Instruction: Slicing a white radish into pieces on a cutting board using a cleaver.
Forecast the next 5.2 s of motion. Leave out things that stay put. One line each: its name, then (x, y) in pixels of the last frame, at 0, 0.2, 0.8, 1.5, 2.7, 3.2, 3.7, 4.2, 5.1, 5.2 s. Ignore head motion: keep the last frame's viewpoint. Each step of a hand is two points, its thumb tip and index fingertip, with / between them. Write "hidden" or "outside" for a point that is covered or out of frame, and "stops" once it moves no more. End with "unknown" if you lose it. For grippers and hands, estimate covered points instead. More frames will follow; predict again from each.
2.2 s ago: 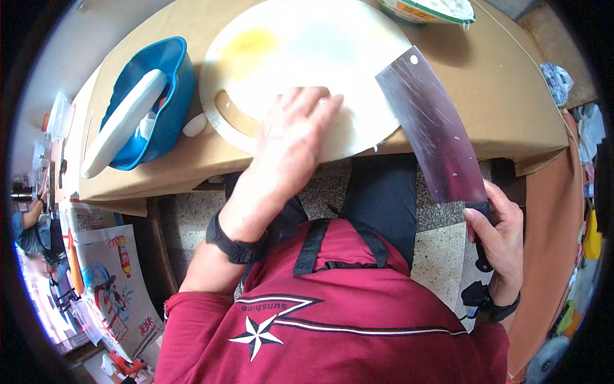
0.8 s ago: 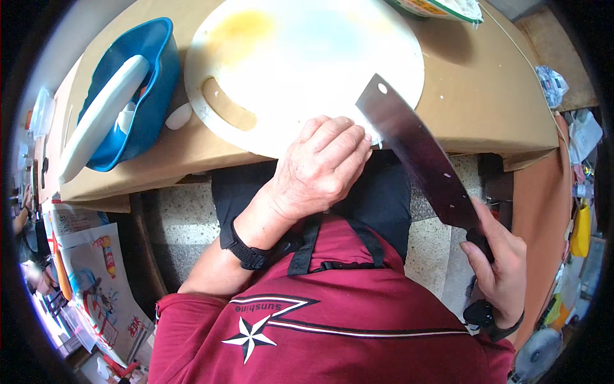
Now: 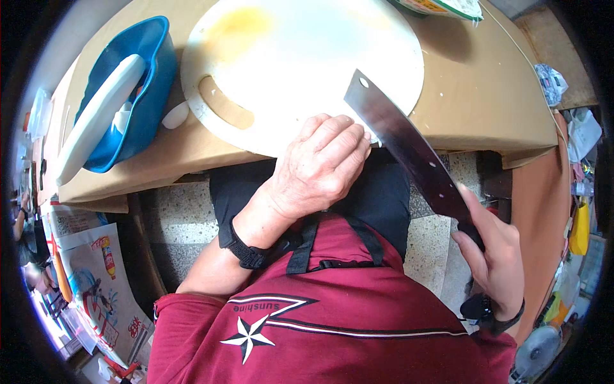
steel cleaver with black handle: (408, 149) (402, 137) (432, 173) (421, 167) (423, 169) (407, 153) (434, 139) (421, 141) (398, 113) (394, 113)
bunch of thin white radish strips: (369, 131) (369, 132) (371, 131) (367, 132) (367, 133) (371, 134) hidden hidden (327, 107) (332, 110)
right hand: (455, 235)/(462, 183) (450, 223)/(457, 171) (472, 260)/(483, 213) (466, 251)/(474, 201) (464, 254)/(475, 206) (454, 235)/(458, 186) (470, 226)/(474, 175) (448, 190)/(437, 162) (438, 163)/(424, 138) (435, 163)/(421, 138)

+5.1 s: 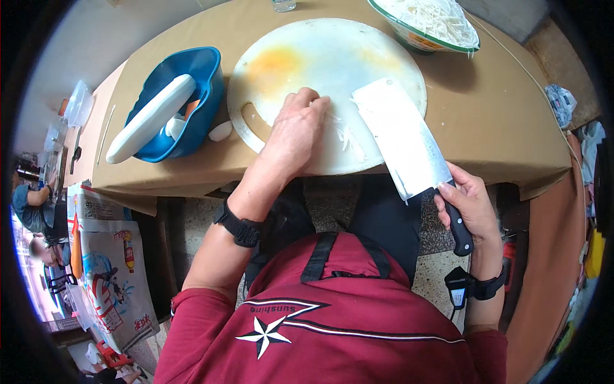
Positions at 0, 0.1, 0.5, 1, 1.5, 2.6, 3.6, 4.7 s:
steel cleaver with black handle: (405, 142) (401, 142) (398, 151) (385, 159) (386, 158) (392, 161) (393, 153) (469, 52)
bunch of thin white radish strips: (345, 136) (350, 138) (348, 137) (344, 138) (350, 126) (357, 132) (361, 120) (446, 5)
left hand: (319, 118)/(325, 100) (329, 122)/(337, 106) (310, 135)/(318, 114) (322, 134)/(328, 121) (339, 151)/(346, 140) (338, 151)/(337, 127) (282, 120)/(288, 109) (461, 96)/(469, 42)
right hand: (438, 184)/(428, 163) (436, 185)/(426, 164) (435, 194)/(425, 170) (421, 202)/(410, 179) (422, 203)/(412, 179) (428, 205)/(418, 179) (431, 199)/(416, 179) (482, 104)/(471, 82)

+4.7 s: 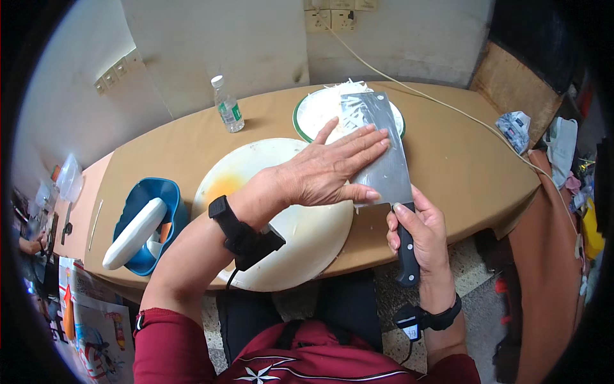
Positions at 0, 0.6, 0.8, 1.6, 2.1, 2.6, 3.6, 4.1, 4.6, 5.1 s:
steel cleaver with black handle: (382, 156) (415, 158) (424, 157) (386, 166) (328, 208) (334, 206) (332, 198) (345, 196) stops
long peeled white radish: (134, 233) (134, 233) (134, 233) (134, 233) (134, 233) (134, 233) (132, 231) (152, 232) (148, 244) (148, 244)
small white radish offcut: hidden hidden hidden hidden hidden hidden hidden (131, 233) (131, 233) (148, 218)
left hand: (373, 207)/(384, 142) (350, 132)/(348, 100) (337, 121)/(350, 105) (323, 119)/(329, 106) (228, 196)/(235, 187) (150, 261)/(145, 251) (130, 250)/(115, 227) (167, 257)/(152, 241) (130, 238)/(126, 222) (153, 244)/(158, 222)
right hand: (396, 206)/(390, 182) (428, 220)/(426, 194) (431, 225)/(435, 195) (419, 238)/(413, 213) (385, 249)/(363, 234) (389, 244)/(366, 224) (381, 234)/(369, 212) (390, 232)/(380, 212) stops

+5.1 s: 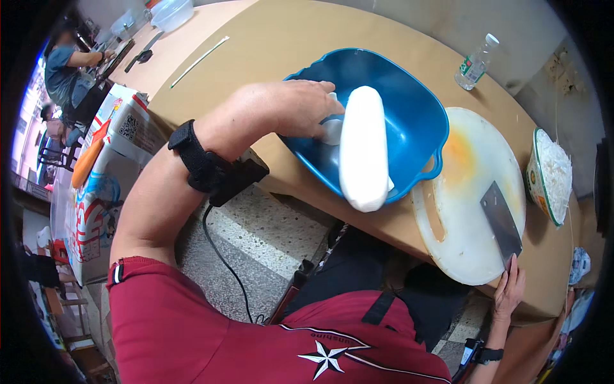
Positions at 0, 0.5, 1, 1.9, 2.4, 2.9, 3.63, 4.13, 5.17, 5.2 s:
round white radish slice: (332, 132) (325, 133) (317, 133) (314, 143) (317, 143) (309, 137) (296, 128) (256, 74) (471, 237) (471, 237)
small white radish offcut: (334, 98) hidden hidden hidden hidden hidden hidden hidden (470, 222) (470, 222)
left hand: (322, 135)/(339, 111) (312, 143)/(329, 122) (310, 149)/(324, 133) (315, 155)/(324, 133) (311, 151)/(314, 141) (312, 142)/(315, 135) (291, 135)/(300, 125) (242, 91)/(256, 65) (465, 228)/(468, 217) (465, 227)/(467, 217)
right hand: (507, 273)/(515, 255) (504, 277)/(512, 259) (504, 277)/(511, 259) (503, 276)/(511, 258) (503, 275)/(511, 257) (504, 277)/(512, 258) (494, 271)/(508, 253) (494, 268)/(507, 250) (495, 262)/(512, 246) (495, 262)/(511, 246)

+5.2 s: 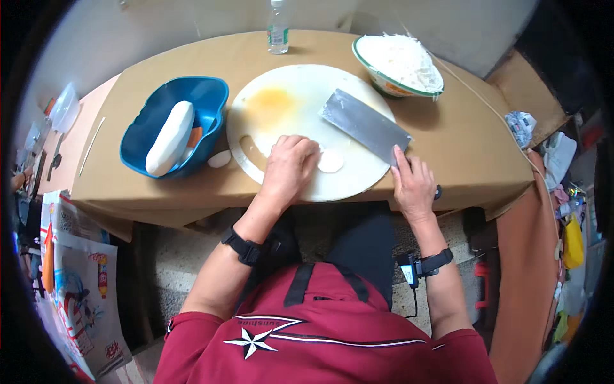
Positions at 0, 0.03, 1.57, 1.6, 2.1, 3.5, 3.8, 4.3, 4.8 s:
steel cleaver with black handle: (366, 127) (366, 127) (373, 141) (374, 141) (439, 85) (331, 146) (294, 130) (330, 141) (329, 148)
round white radish slice: (330, 160) (330, 160) (330, 160) (330, 160) (329, 147) hidden hidden hidden hidden
small white radish offcut: (318, 149) (318, 149) (329, 144) (329, 144) hidden hidden hidden hidden hidden
left hand: (318, 157)/(316, 147) (318, 156)/(315, 147) (321, 144)/(322, 128) (321, 146)/(321, 130) (337, 176)/(336, 156) (336, 175)/(334, 164) (336, 176)/(335, 162) stops
right hand: (393, 170)/(397, 146) (392, 171)/(397, 146) (419, 182)/(416, 177) (419, 183)/(417, 176) (455, 160)/(451, 159) (382, 179)/(385, 173) (352, 164)/(356, 161) (383, 173)/(389, 170) (383, 182)/(386, 174)

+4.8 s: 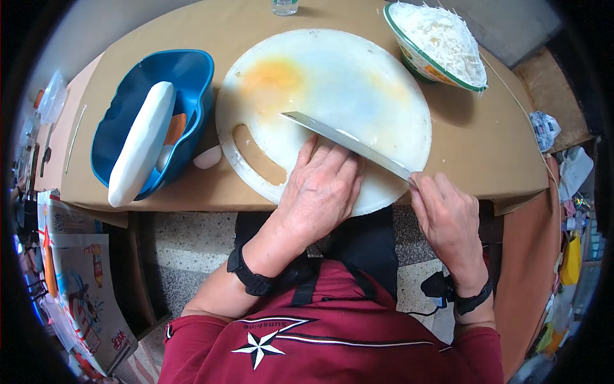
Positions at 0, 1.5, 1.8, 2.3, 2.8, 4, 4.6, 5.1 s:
steel cleaver with black handle: (349, 143) (347, 142) (345, 143) (303, 122) (335, 133) (336, 121) stops
left hand: (355, 178)/(358, 157) (354, 175)/(355, 159) (354, 177)/(354, 160) (355, 176)/(357, 157) (354, 176)/(356, 157) (354, 176)/(357, 152) (353, 175)/(356, 151) (353, 166)/(350, 146)
right hand: (413, 194)/(417, 185) (410, 191)/(415, 181) (407, 193)/(413, 184) (377, 169)/(381, 166) (403, 184)/(409, 178) (400, 166)/(408, 167) (398, 170)/(406, 169) (395, 161)/(400, 159)

